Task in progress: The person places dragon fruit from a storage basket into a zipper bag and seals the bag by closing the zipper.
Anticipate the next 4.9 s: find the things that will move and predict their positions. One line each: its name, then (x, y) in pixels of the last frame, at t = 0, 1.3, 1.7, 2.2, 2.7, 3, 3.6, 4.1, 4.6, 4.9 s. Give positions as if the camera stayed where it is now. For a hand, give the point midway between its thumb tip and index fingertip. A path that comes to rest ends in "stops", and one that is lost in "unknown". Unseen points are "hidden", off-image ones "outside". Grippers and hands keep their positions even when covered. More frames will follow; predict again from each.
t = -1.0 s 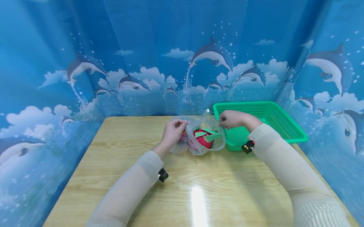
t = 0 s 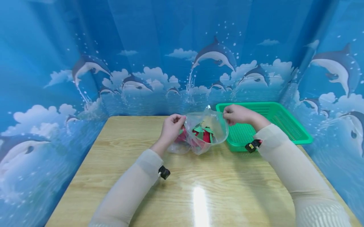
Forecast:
clear zipper bag with dragon fruit: (200, 131) (193, 124) (193, 122) (191, 118) stops
left hand: (186, 118) (180, 103) (178, 97) (174, 90) (171, 89) (169, 87) (174, 87) (177, 90) (179, 94) (177, 96)
right hand: (224, 118) (222, 101) (220, 97) (218, 91) (217, 86) (217, 83) (213, 85) (207, 87) (204, 85) (205, 83)

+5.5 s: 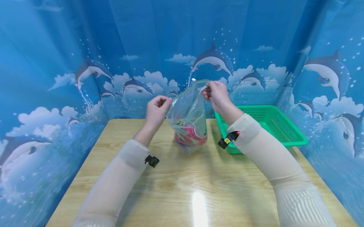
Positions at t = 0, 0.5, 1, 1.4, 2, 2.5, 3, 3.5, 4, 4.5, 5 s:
left hand: (170, 100) (162, 109) (179, 130) (180, 125) (180, 118) (179, 112) (181, 110) (180, 111) (176, 110) (169, 109) (159, 107)
right hand: (206, 84) (207, 84) (205, 83) (204, 83) (201, 86) (197, 91) (200, 91) (204, 87) (202, 87) (206, 89) (208, 88)

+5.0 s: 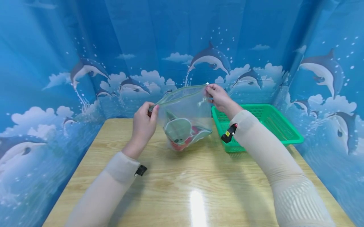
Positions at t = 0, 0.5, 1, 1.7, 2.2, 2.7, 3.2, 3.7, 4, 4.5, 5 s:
left hand: (157, 107) (151, 105) (147, 103) (148, 102) (145, 103) (158, 97) (179, 88) (187, 80) (189, 78) (189, 80) (188, 82)
right hand: (206, 88) (207, 84) (208, 82) (208, 78) (203, 79) (198, 80) (195, 81) (192, 82) (191, 83) stops

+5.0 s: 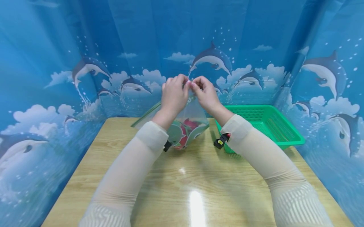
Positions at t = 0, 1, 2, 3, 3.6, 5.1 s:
left hand: (189, 82) (183, 87) (174, 94) (168, 98) (160, 101) (149, 105)
right hand: (190, 84) (195, 82) (197, 82) (199, 82) (201, 82) (206, 82)

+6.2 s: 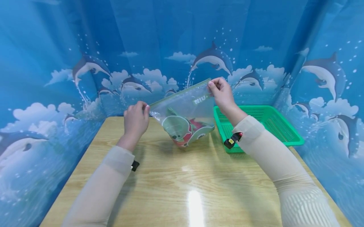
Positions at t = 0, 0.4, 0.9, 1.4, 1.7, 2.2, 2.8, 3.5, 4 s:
clear zipper bag with dragon fruit: (184, 115) (184, 115) (184, 115) (184, 115) (184, 115) (184, 117) (183, 122) (183, 119) (183, 118)
left hand: (147, 106) (147, 108) (152, 114) (152, 112) (152, 111) (151, 110) (150, 106) (164, 120) (165, 123)

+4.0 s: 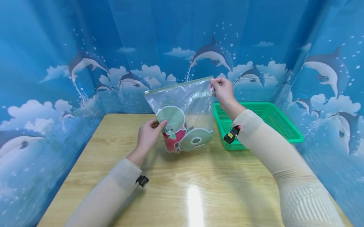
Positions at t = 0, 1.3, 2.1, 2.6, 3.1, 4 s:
clear zipper bag with dragon fruit: (183, 115) (183, 115) (181, 115) (185, 124) (187, 133) (186, 136)
right hand: (211, 80) (209, 120) (206, 122) (209, 122) (207, 122) (205, 122)

